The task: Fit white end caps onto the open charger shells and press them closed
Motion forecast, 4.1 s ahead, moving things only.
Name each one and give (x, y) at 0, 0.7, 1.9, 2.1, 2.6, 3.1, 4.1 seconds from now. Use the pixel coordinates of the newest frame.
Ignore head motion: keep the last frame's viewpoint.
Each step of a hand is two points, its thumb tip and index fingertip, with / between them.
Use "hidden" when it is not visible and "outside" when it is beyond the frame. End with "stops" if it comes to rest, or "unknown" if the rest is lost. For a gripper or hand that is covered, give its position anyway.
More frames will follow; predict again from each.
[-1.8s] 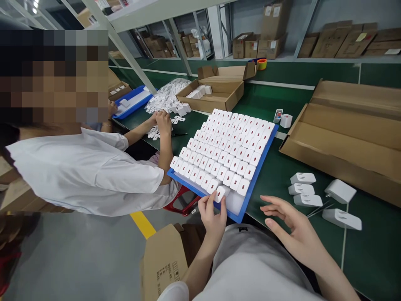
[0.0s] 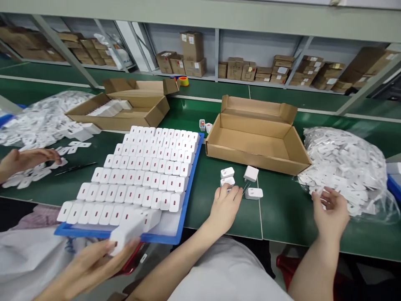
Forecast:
white charger shell: (231, 198) (230, 213) (227, 219) stops
white end cap: hidden (252, 207) (242, 230) (240, 231) (256, 226) (244, 221) (247, 217)
left hand: (233, 199)/(243, 190) (223, 205)/(227, 200) (226, 211)/(237, 204) (225, 213)/(235, 206) (225, 215)/(231, 202) (226, 215)/(230, 202) (225, 215)/(231, 206)

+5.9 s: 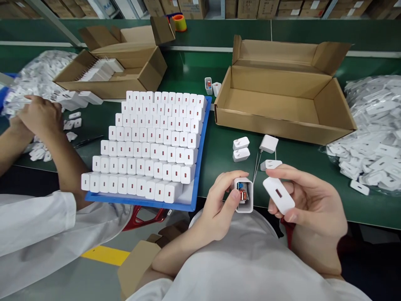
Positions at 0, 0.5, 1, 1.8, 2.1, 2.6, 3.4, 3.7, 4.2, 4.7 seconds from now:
white end cap: (279, 195) (248, 196) (248, 195) (243, 197) (241, 197) (243, 202) (247, 201) (248, 199) (248, 201) (242, 198)
left hand: (237, 190)/(248, 178) (233, 187)/(248, 177) (234, 188)/(248, 177) (237, 192)/(250, 179) (236, 193)/(246, 174) (239, 190)/(238, 169) (241, 193)/(237, 179) (243, 192)/(242, 179) (244, 189)/(254, 186) (235, 190)/(249, 180)
right hand: (282, 216)/(272, 175) (242, 214)/(244, 182) (242, 212)/(245, 182) (238, 213)/(243, 179) (243, 203)/(246, 174) (243, 203)/(245, 173) (251, 202)/(253, 178) (252, 202)/(254, 181) (262, 180)/(256, 174) (262, 188)/(253, 172)

